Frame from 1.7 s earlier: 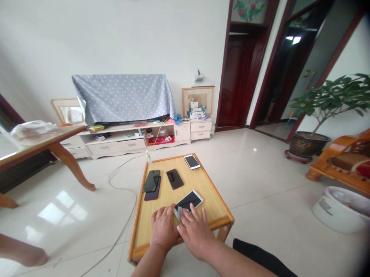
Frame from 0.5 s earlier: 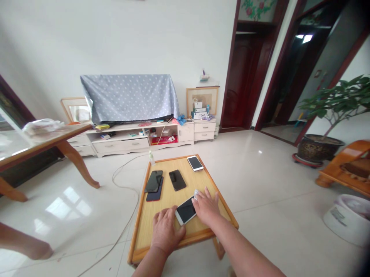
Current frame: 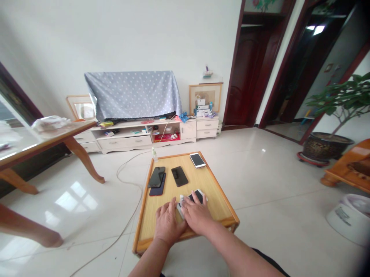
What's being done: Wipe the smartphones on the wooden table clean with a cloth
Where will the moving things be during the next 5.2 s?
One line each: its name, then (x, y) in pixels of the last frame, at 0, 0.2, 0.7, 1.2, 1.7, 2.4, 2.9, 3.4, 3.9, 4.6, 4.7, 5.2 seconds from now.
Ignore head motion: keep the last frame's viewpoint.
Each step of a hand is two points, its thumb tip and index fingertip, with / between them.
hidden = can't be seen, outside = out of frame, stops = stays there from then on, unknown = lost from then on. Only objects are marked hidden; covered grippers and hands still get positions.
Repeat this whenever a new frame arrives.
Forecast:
small white wiping cloth: (182, 199) (180, 201) (200, 196) (199, 200) (192, 198) (182, 209) (184, 211) (191, 209) (187, 208) (185, 204) (180, 210) (180, 202)
left hand: (181, 218)/(176, 199) (180, 218)/(176, 199) (184, 220)/(179, 203) (184, 221)/(179, 204) (183, 221)/(180, 205) (181, 222)/(180, 206) (183, 220)/(180, 206) (184, 220)/(180, 205) (183, 219)/(179, 204) (181, 220)/(178, 203) (180, 220)/(178, 203) (180, 218)/(175, 199)
right hand: (183, 208)/(180, 201) (181, 210)/(179, 201) (199, 208)/(197, 200) (201, 200)/(197, 201) (197, 201)/(193, 201) (183, 221)/(183, 209) (186, 221)/(186, 210) (191, 220)/(192, 209) (188, 216)/(187, 212) (185, 214)/(185, 205) (182, 218)/(181, 208) (181, 209)/(179, 203)

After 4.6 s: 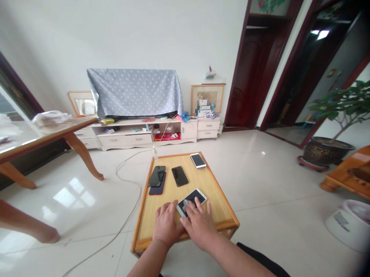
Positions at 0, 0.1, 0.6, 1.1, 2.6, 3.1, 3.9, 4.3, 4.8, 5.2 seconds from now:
small white wiping cloth: (186, 204) (180, 210) (181, 202) (193, 189) (199, 198) (192, 203) (178, 200) (195, 188) (196, 192) (181, 210)
right hand: (185, 214)/(186, 205) (183, 218)/(182, 208) (182, 209)/(179, 203) (192, 195)/(190, 191) (198, 209)/(197, 200) (193, 213)/(191, 206) (180, 210)/(177, 202) (193, 197)/(192, 191) (195, 201)/(194, 194) (185, 220)/(181, 211)

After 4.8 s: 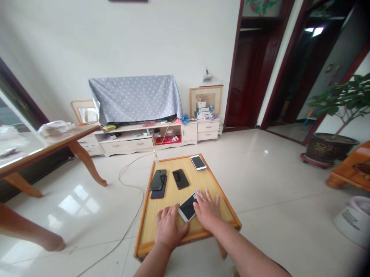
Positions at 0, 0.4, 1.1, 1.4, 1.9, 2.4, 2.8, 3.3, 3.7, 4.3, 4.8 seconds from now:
small white wiping cloth: (196, 194) (181, 213) (204, 196) (191, 211) (187, 207) (188, 199) (187, 194) (199, 202) (184, 204) (180, 208) (182, 206)
right hand: (195, 203)/(194, 196) (186, 222)/(181, 214) (203, 206)/(201, 199) (196, 218)/(192, 210) (192, 215)/(187, 211) (190, 207)/(185, 202) (188, 201)/(185, 196) (201, 207)/(198, 202) (186, 213)/(182, 204) (182, 215)/(177, 207) (186, 212)/(181, 205)

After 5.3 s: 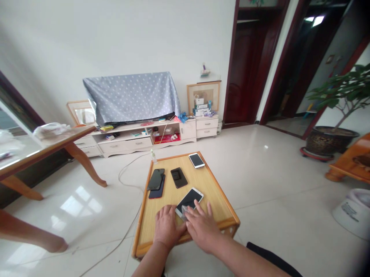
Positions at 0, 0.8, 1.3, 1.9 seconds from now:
small white wiping cloth: (184, 209) (205, 189) (196, 189) (191, 188)
left hand: (183, 221)/(177, 207) (184, 220)/(178, 207) (183, 220)/(179, 208) (174, 217)/(177, 207)
right hand: (190, 220)/(185, 210) (205, 193)/(203, 193) (199, 190)/(198, 189) (196, 189)/(194, 187)

